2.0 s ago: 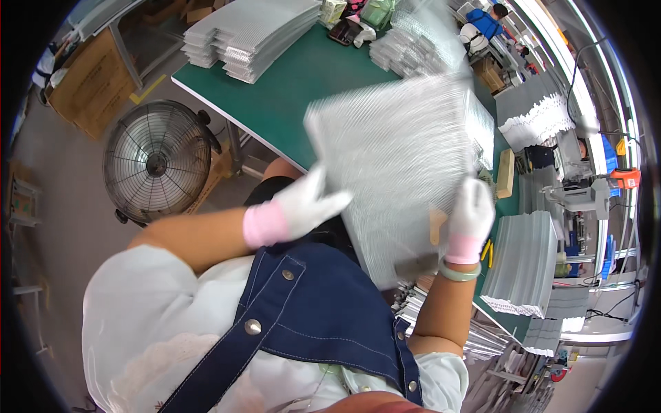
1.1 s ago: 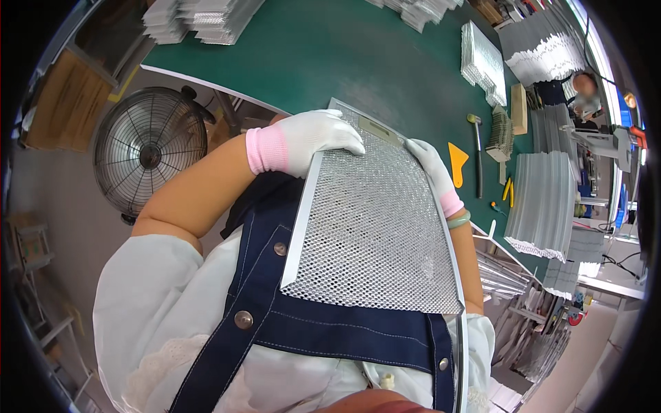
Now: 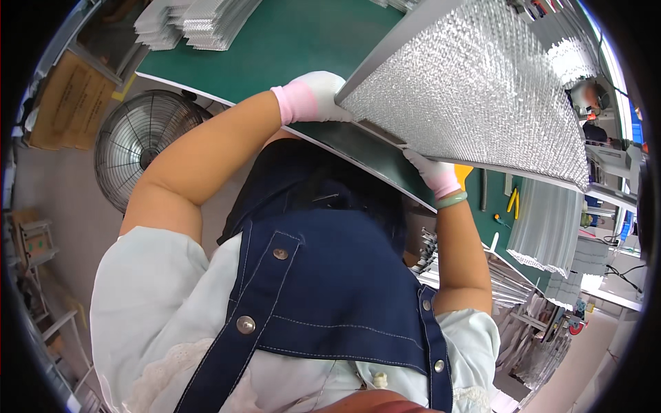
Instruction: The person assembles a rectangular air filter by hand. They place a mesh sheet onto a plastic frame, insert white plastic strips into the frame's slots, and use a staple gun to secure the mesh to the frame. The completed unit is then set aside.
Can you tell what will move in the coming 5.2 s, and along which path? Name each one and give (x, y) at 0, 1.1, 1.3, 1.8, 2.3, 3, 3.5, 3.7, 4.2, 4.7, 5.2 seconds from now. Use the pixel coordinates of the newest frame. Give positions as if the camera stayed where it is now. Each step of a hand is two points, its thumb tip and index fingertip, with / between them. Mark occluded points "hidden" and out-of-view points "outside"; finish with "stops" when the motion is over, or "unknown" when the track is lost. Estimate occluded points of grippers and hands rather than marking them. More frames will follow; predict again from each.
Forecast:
metal-framed mesh filter: (465, 98) (470, 73) (469, 75) (470, 70) (494, 104) (444, 156) (453, 154) (452, 154) (449, 157) (449, 159) (442, 158)
left hand: (353, 117)/(349, 106) outside outside outside (516, 34)/(519, 23) (470, 107)/(468, 98) (480, 94)/(480, 66) (480, 98)/(481, 78) (481, 109)/(486, 84) (478, 107)/(479, 82) (469, 101)/(470, 74)
right hand: (405, 154)/(409, 139) (558, 101)/(560, 94) (556, 99)/(559, 88) (541, 88)/(558, 65) (570, 121)/(587, 85) (503, 151)/(503, 128) (500, 157)/(503, 139) (500, 158)/(505, 141) (498, 162)/(503, 144) (504, 148)/(507, 131) (481, 112)/(485, 120)

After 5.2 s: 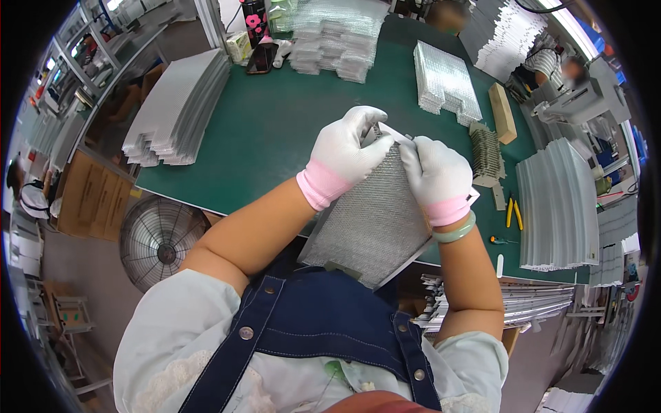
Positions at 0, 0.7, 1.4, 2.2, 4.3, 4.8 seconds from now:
metal-framed mesh filter: (377, 212) (371, 223) (366, 178) (343, 204) (369, 114) (373, 119)
yellow plastic scraper: (431, 213) (431, 213) (431, 213) (353, 134) (437, 208) (437, 208)
small hammer with black handle: (461, 228) (461, 228) (461, 228) (461, 228) (472, 181) (491, 211)
left hand: (385, 143)/(378, 114) (373, 170)/(381, 139) (331, 94)/(324, 75) (332, 135)/(317, 115) (417, 210)/(447, 187) (427, 215)/(419, 184)
right hand: (403, 148)/(415, 152) (401, 167)/(410, 148) (447, 169)/(471, 151) (361, 155)/(361, 147) (465, 198)/(471, 193) (501, 234)/(505, 208)

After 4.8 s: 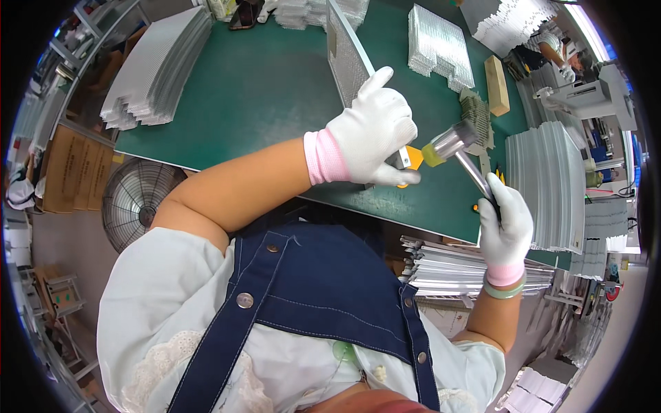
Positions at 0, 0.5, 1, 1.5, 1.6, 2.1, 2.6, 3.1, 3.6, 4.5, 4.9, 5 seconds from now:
metal-framed mesh filter: (353, 72) (351, 75) (364, 68) (364, 73) (369, 72) (368, 85) (367, 81) (368, 81) (372, 81) (342, 94) (296, 153) (298, 154)
small hammer with black handle: (473, 173) (461, 170) (442, 158) (447, 194) stops
orange and grey power fastening gun: (597, 95) (597, 95) (597, 95) (600, 57) hidden hidden (619, 175) (610, 133) (556, 61) (637, 199) (616, 232) (611, 235)
left hand: (406, 175)/(399, 141) (407, 174)/(394, 140) (417, 177)/(403, 150) (416, 172)/(431, 145) (424, 172)/(436, 148) (435, 169)/(435, 141) (434, 168)/(443, 145) (439, 169)/(445, 146) (448, 165)/(431, 139) (365, 178)/(373, 156) (280, 94)/(266, 85) (276, 94)/(262, 82)
right hand: (484, 203)/(490, 176) (497, 199)/(493, 170) (440, 178)/(445, 171) unknown

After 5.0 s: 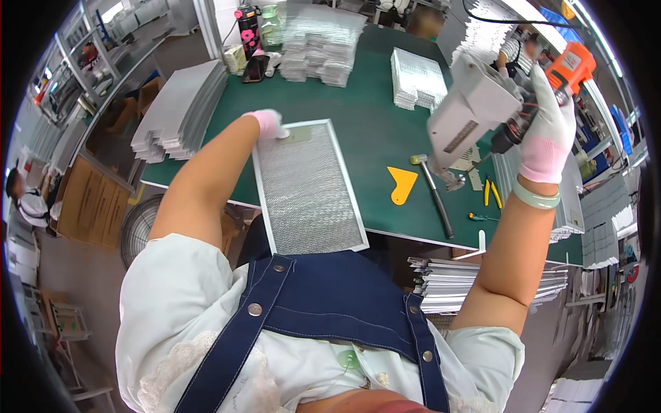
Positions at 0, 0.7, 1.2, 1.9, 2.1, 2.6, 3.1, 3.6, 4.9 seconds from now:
metal-framed mesh filter: (308, 189) (393, 247) (404, 233) (396, 216) (396, 215) (397, 221) (401, 223) (398, 220) (394, 219)
orange and grey power fastening gun: (494, 103) (436, 148) (443, 140) (426, 106) (426, 104) (497, 111) (507, 134) (461, 112) (461, 107)
left hand: (286, 136)/(274, 128) (357, 240)/(356, 234) (368, 225)/(371, 218) (391, 191)/(387, 184) (392, 193)/(388, 185) (398, 203)/(390, 190) (401, 203)/(391, 192) (394, 197)/(390, 187) (399, 196)/(388, 187)
right hand: (537, 70)/(538, 74) (493, 106)/(502, 108) (504, 105)/(504, 101) (564, 76)/(548, 52) (545, 63)/(523, 44) (509, 80)/(485, 69) (514, 104)/(500, 83) (521, 83)/(508, 70) (486, 79)/(471, 71)

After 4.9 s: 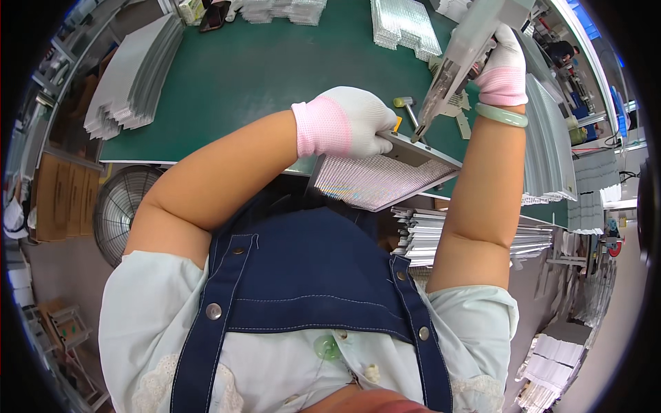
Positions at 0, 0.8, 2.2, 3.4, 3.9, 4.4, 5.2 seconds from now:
orange and grey power fastening gun: (470, 46) (527, 27) (545, 20) (534, 11) (562, 49) (549, 57) (525, 74)
small green-handled screwdriver: (471, 167) (471, 167) (468, 170) (458, 159) stops
left hand: (385, 146)/(371, 135) (435, 113)/(443, 94) (524, 69)/(523, 51) (528, 84)/(529, 38) (469, 106)/(473, 83) (370, 156)/(361, 143) (378, 154)/(367, 143)

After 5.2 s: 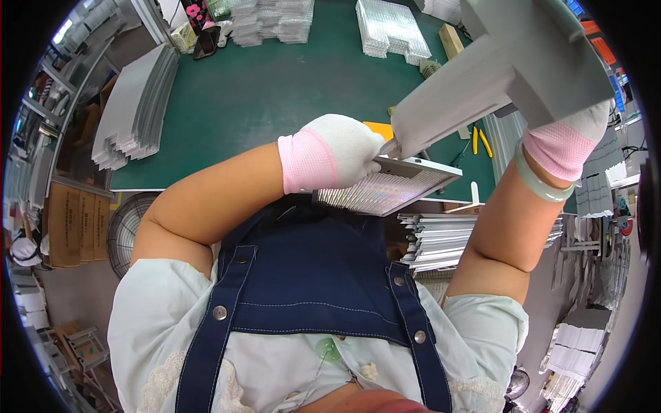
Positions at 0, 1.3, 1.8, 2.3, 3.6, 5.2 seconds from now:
metal-framed mesh filter: (384, 186) (385, 192) (371, 188) (327, 201) (558, 182) hidden
orange and grey power fastening gun: (511, 67) (465, 63) hidden hidden (567, 60) hidden
left hand: (374, 167)/(363, 157) (387, 171)/(372, 156) (363, 146)/(364, 128) (337, 85)/(353, 52) (347, 222)/(376, 194) (109, 145)/(102, 142)
right hand: (531, 45)/(549, 12) (503, 42)/(485, 19) unknown

